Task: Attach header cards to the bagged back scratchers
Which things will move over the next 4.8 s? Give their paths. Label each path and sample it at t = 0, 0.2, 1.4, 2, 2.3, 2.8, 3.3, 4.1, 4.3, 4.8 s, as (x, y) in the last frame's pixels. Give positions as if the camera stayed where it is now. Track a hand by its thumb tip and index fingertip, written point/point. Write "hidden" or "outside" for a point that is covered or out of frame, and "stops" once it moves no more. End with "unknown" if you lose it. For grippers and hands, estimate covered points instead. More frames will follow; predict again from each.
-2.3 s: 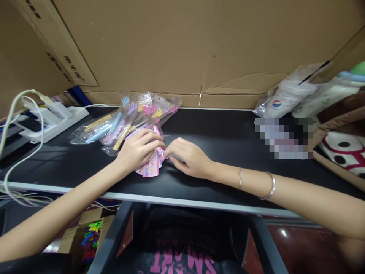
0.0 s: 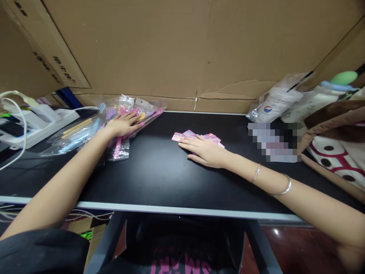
bagged pink back scratcher: hidden hidden (117, 141) (129, 154) (147, 150) (149, 154) (174, 169) (194, 170) (194, 170) (196, 168)
pile of pink header cards: (204, 141) (205, 141) (208, 141) (212, 138) (213, 136) (213, 136) (222, 147) (221, 144) stops
left hand: (143, 124)/(141, 116) (142, 122)/(138, 115) (132, 119)/(114, 118) (156, 127)/(152, 121) (168, 140)/(169, 133) (170, 141)/(176, 135) (178, 148)/(185, 139) (187, 129)/(186, 124) (186, 129)/(187, 125) (187, 124)/(186, 125)
right hand: (187, 157)/(178, 146) (188, 155)/(180, 145) (190, 153)/(182, 147) (196, 146)/(191, 139) (198, 143)/(193, 136) (198, 143)/(193, 136) (205, 136)/(200, 130) (206, 136)/(201, 129) (207, 134)/(201, 130) (203, 130)/(199, 128)

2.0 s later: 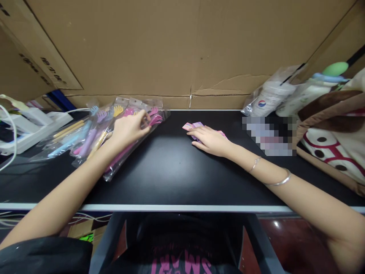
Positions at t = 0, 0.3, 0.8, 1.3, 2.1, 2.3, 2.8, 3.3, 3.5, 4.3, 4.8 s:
bagged pink back scratcher: (124, 154) (143, 150) (145, 154) (171, 167) (191, 168) (192, 168) (194, 166) (194, 167) (193, 166) stops
pile of pink header cards: (208, 134) (208, 132) (207, 132) (217, 143) (215, 137) stops
left hand: (151, 126)/(147, 120) (164, 138)/(165, 131) (166, 140)/(171, 133) (174, 146)/(181, 137) (183, 127)/(182, 122) (182, 127)/(183, 123) (183, 122)/(182, 123) (183, 116)/(183, 117) (181, 115)/(186, 115) (183, 116)/(185, 117) (184, 120)/(186, 116)
right hand: (192, 143)/(187, 136) (194, 140)/(189, 134) (194, 140)/(189, 133) (201, 132)/(196, 128) (202, 132)/(197, 126) (203, 131)/(197, 127) (199, 127)/(195, 125) (195, 124)/(194, 122) (195, 123)/(194, 120) (199, 119)/(196, 118) (204, 114)/(198, 111)

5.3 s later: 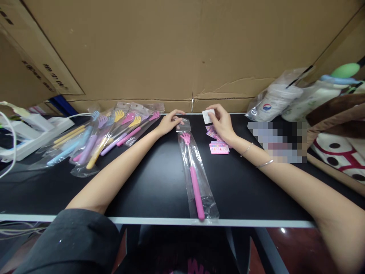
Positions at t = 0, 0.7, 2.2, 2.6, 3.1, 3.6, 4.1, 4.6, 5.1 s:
pink and white header card: (208, 116) (205, 114) (190, 115) (188, 115) (188, 115) (188, 115) (189, 115) stops
right hand: (208, 111)/(206, 110) (202, 115)/(206, 106) (190, 118)/(189, 114) (190, 116)/(192, 118) (189, 117)/(193, 118) (189, 115)/(192, 118) (189, 115)/(194, 121) (189, 117)/(192, 119) (187, 116)/(191, 122)

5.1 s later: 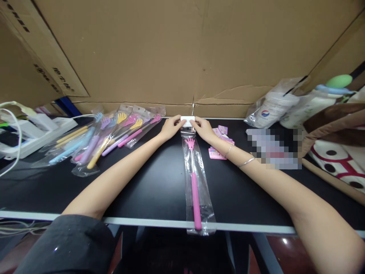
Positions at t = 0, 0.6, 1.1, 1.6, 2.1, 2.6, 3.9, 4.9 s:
left hand: (185, 121)/(182, 125) (186, 121)/(184, 124) (186, 122)/(185, 125) (185, 123)/(185, 120) stops

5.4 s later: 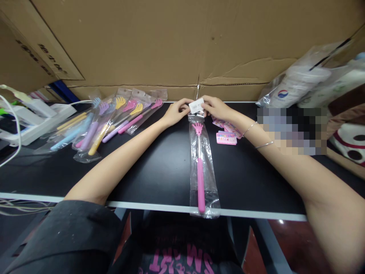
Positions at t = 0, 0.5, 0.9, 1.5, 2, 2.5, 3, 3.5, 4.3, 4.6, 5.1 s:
bagged pink back scratcher: (200, 163) (199, 163) (199, 163) (197, 164) (194, 161) (194, 162) (193, 164) (193, 160) stops
pink and white header card: (196, 106) (193, 106) (193, 109) (193, 112) (193, 113) (192, 113) (191, 114) stops
left hand: (191, 110)/(194, 104) (190, 107)/(191, 105) (189, 108)/(192, 105) (189, 105)/(188, 111) (189, 108)/(191, 109) (188, 104)/(189, 108) (188, 107)/(190, 106) (184, 105)/(187, 102) (184, 105)/(188, 102) (184, 106)/(187, 100) (184, 106)/(187, 99)

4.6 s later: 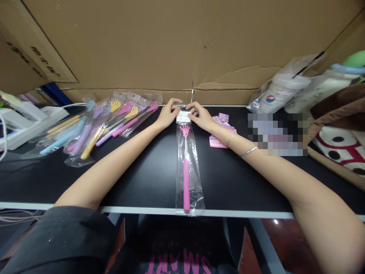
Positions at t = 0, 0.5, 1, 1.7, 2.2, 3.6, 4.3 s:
bagged pink back scratcher: (186, 163) (186, 163) (187, 161) (187, 161) (187, 161) (198, 160) (192, 161)
left hand: (179, 109)/(181, 103) (179, 110)/(182, 103) (181, 110)/(183, 106) (177, 111)/(183, 114) (181, 111)/(184, 110) (183, 112)/(185, 109) (185, 110)/(188, 109)

